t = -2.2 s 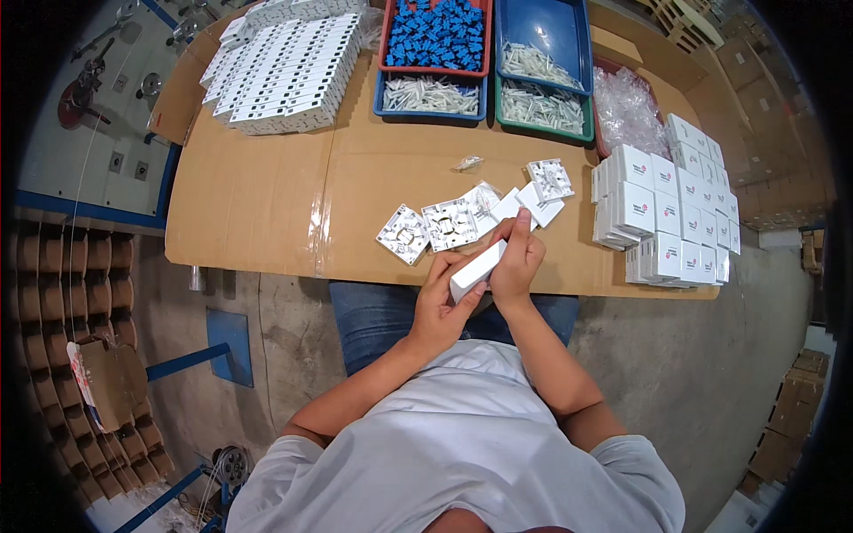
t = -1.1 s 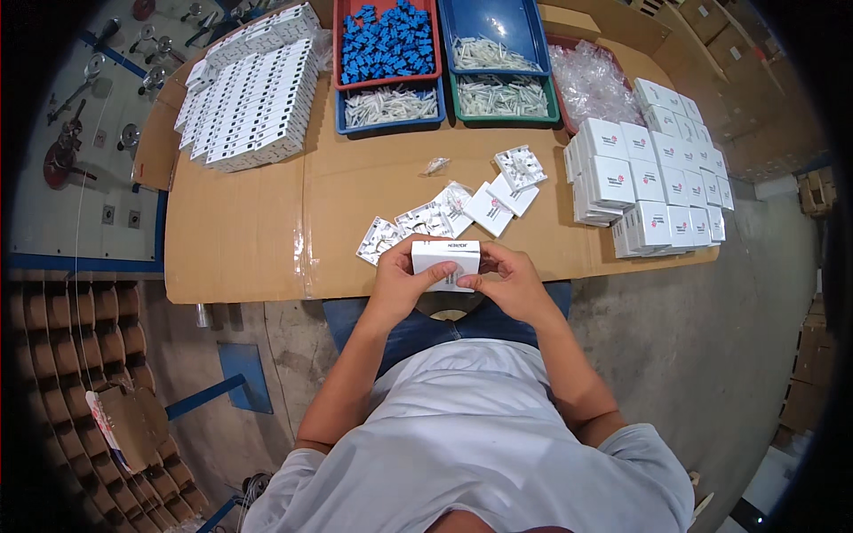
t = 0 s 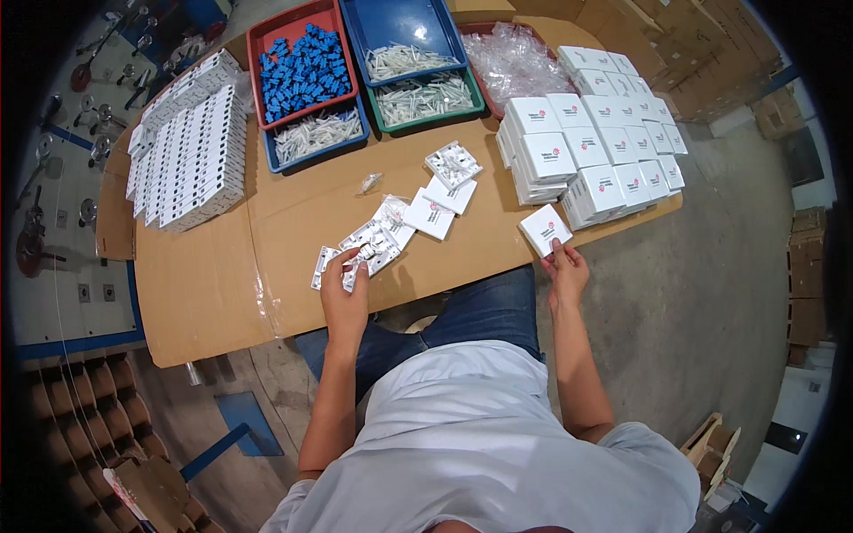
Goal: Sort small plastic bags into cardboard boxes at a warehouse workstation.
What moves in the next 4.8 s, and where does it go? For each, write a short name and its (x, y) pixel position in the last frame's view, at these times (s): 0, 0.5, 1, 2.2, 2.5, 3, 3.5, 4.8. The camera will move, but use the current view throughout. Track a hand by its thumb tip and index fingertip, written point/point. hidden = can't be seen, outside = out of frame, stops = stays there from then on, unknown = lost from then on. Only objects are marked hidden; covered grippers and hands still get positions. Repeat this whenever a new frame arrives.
white plastic box base: (453, 164) (453, 164) (445, 165) (380, 257) (372, 265) (369, 265) (386, 270) (444, 275)
white box lid with logo: (452, 193) (452, 193) (452, 193) (397, 249) (383, 257) (379, 258) (398, 270) (443, 281)
left hand: (362, 266)/(356, 254) (413, 231)/(393, 203) (449, 185)/(426, 146) (355, 244)/(379, 210) (356, 251)/(377, 216) (357, 255)/(377, 219) (402, 274)/(388, 234) (446, 288)/(444, 265)
right hand: (555, 241)/(561, 245) (518, 238)/(521, 231) (470, 159)/(473, 153) (399, 261)/(399, 221) (384, 275)/(386, 229) (384, 281)/(382, 233) (412, 210)/(401, 226) (456, 289)/(453, 273)

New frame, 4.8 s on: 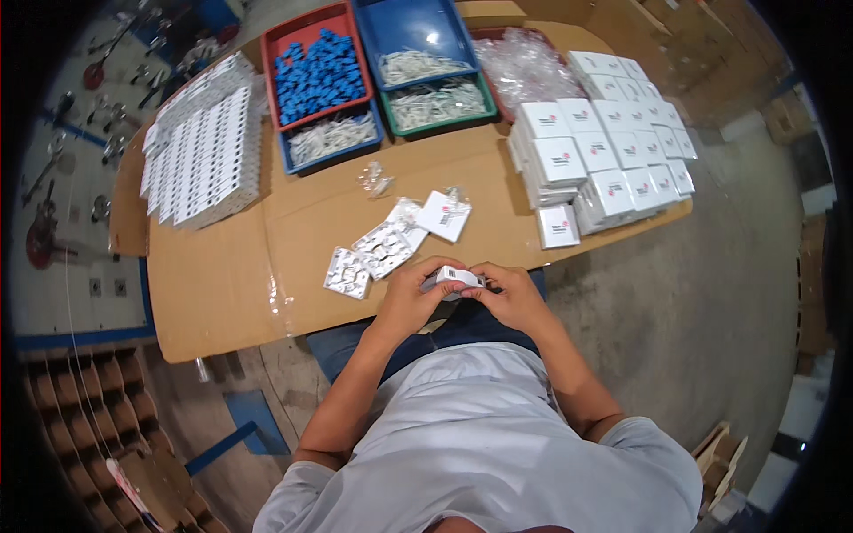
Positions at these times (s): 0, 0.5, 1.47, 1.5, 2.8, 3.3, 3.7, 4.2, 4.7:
white plastic box base: (458, 277) (563, 242) (561, 227) stops
white box lid with logo: (457, 282) (564, 239) (565, 224) stops
white plastic box base: (382, 249) (397, 248) (386, 257) (382, 259) (362, 290) (353, 291) (382, 286) (415, 276) (494, 266)
white box lid with logo: (444, 216) (444, 216) (439, 213) (439, 214) (368, 288) (353, 289) (385, 289) (420, 280) (496, 270)
left hand: (460, 289)/(458, 267) (412, 250)/(401, 229) (399, 274)/(369, 238) (400, 277)/(371, 242) (328, 275)/(352, 239) (328, 282)/(344, 242) (405, 297)/(370, 237) (433, 292)/(422, 271) (481, 277)/(474, 260)
right hand: (469, 291)/(467, 275) (564, 258)/(558, 258) (447, 234)/(460, 210) (447, 234)/(459, 209) (387, 309)/(383, 263) (379, 312)/(376, 260) (409, 230)/(392, 249) (435, 223)/(430, 246) (504, 287)/(498, 278)

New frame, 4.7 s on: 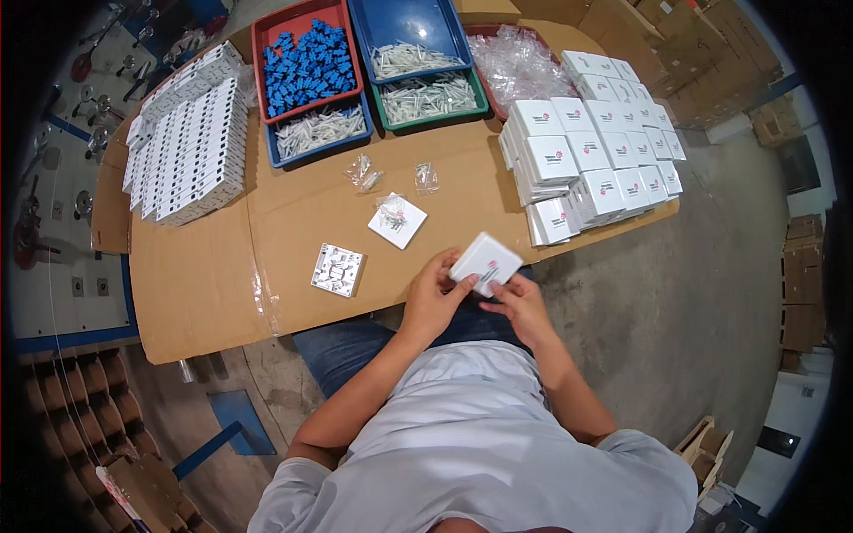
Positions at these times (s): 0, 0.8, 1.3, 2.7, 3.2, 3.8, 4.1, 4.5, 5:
white plastic box base: (484, 263) (551, 220) stops
white box lid with logo: (486, 266) (556, 216) stops
white plastic box base: (337, 269) (338, 269) (336, 269) (328, 285) (326, 284) (349, 288) (377, 286) (413, 246) (468, 277)
white box lid with logo: (397, 221) (397, 221) (389, 222) (346, 277) (343, 277) (365, 287) (389, 287) (414, 255) (468, 283)
small clear bag of screws: (395, 215) (395, 215) (393, 216) (431, 210) stops
left hand: (470, 274)/(462, 256) (369, 283)/(316, 248) (356, 290)/(317, 258) (319, 264)/(346, 226) (319, 269)/(345, 230) (386, 282)/(369, 239) (408, 285)/(388, 247) (397, 261)/(382, 240) (465, 280)/(461, 260)
right hand: (493, 283)/(486, 274) (562, 244)/(562, 252) (391, 243)/(401, 206) (373, 302)/(363, 252) (371, 302)/(361, 253) (395, 221)/(375, 238) (401, 216)/(397, 248) (432, 269)/(431, 250) (468, 297)/(474, 285)

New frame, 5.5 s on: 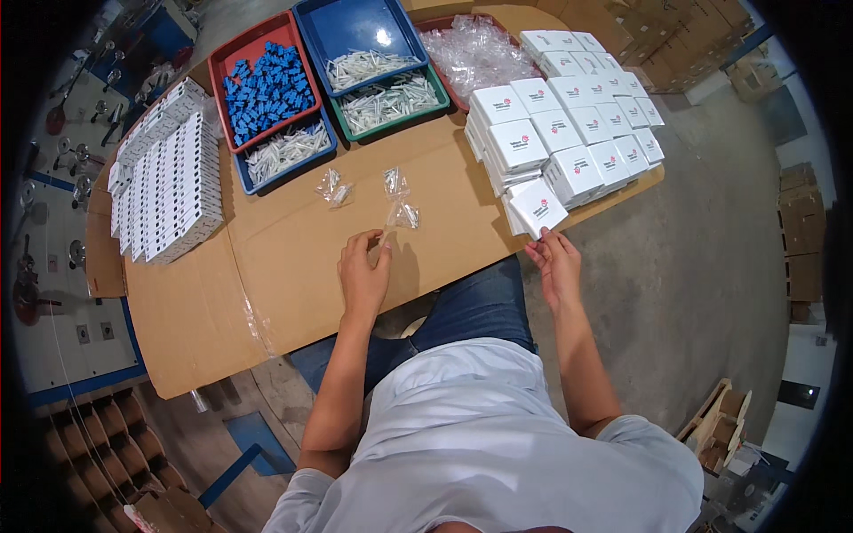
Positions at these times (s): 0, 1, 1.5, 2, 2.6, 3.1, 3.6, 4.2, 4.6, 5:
white plastic box base: hidden hidden hidden hidden hidden (193, 103) (184, 118) (291, 273) (302, 290) (323, 315)
white box lid with logo: hidden hidden hidden hidden hidden (174, 118) (158, 138) (248, 286) (260, 306) (290, 325)
white plastic box base: hidden hidden hidden hidden hidden (189, 92) (177, 108) (265, 254) stops
white box lid with logo: hidden hidden hidden hidden hidden (192, 93) (181, 109) (264, 248) stops
left hand: (387, 246)/(379, 235) (282, 284)/(272, 276) (296, 283)/(279, 277) (304, 282)/(278, 273) (305, 283)/(282, 273) (301, 284)/(279, 274) (302, 281)/(280, 272) (269, 274)/(255, 263) (272, 291)/(299, 269) (295, 274)/(333, 272)
right hand: (545, 229)/(540, 229) (328, 270)/(333, 264) (199, 161)/(202, 151) (153, 146)/(149, 141) (172, 122)/(161, 115) (195, 99)/(194, 87) (197, 112)/(185, 104) (307, 267)/(286, 262) (329, 296)/(307, 281) (351, 335)/(288, 304)

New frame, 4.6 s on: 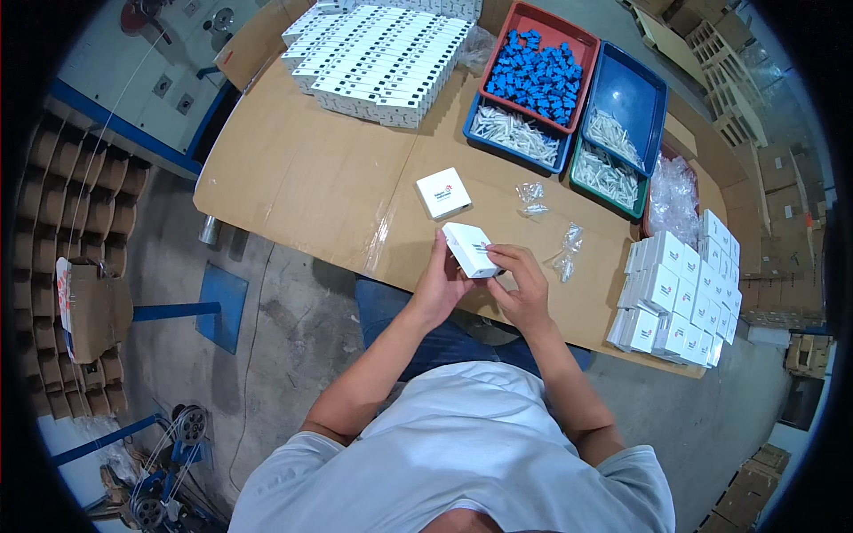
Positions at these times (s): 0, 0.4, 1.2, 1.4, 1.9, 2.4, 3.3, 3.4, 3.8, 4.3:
white plastic box base: (468, 253) (474, 289) (501, 298) (513, 287) (499, 295) (497, 303) (499, 295) (497, 293) (501, 289) (477, 268)
white box lid with logo: (473, 248) (485, 285) (516, 300) (527, 289) (515, 291) (511, 305) (550, 275) (555, 269) (560, 276) (560, 276)
small blue connector: hidden hidden hidden hidden hidden hidden (512, 282) (512, 279) (512, 279) (525, 247)
left hand: (438, 229)/(470, 232) (474, 236)/(489, 258) (496, 254)/(522, 269) (500, 256)/(522, 270) (487, 251)/(513, 273) (485, 263)/(516, 274) (484, 273)/(513, 278) (482, 270)/(513, 270) (501, 308)/(515, 269) (480, 276)/(482, 234)
right hand: (489, 278)/(492, 255) (489, 323)/(482, 263) (490, 317)/(511, 264) (498, 311)/(516, 264) (512, 325)/(516, 263) (487, 324)/(501, 269) (567, 266)/(543, 245) (577, 256)/(557, 241) (505, 285)/(511, 277) (523, 250)/(525, 242)

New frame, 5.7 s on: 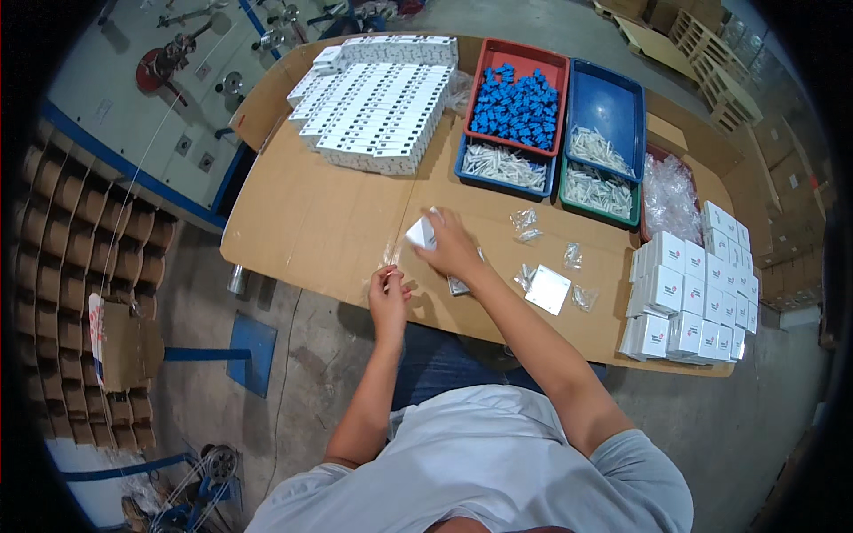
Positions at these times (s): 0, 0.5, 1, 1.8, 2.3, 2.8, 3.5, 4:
white plastic box base: (424, 236) (489, 314) (498, 309) (482, 303) (463, 297) (475, 307) (464, 308) (479, 306)
white box lid with logo: (424, 231) (493, 313) (535, 280) (543, 277) (543, 277) (543, 277) (547, 277) (541, 270)
small blue connector: hidden hidden (508, 294) (493, 286) (521, 235) hidden hidden hidden
left hand: (391, 270)/(393, 266) (471, 290)/(498, 294) (472, 291)/(502, 288) (486, 313)/(485, 281) (466, 305)/(459, 273) (455, 290)/(475, 283) (439, 290)/(463, 281) (457, 287)/(482, 284)
right hand: (414, 248)/(424, 212) (479, 333)/(484, 292) (517, 290)/(532, 262) (488, 296)/(489, 286) (521, 246)/(518, 239) (478, 313)/(480, 310) (549, 290)/(557, 279) (535, 293)/(543, 263)

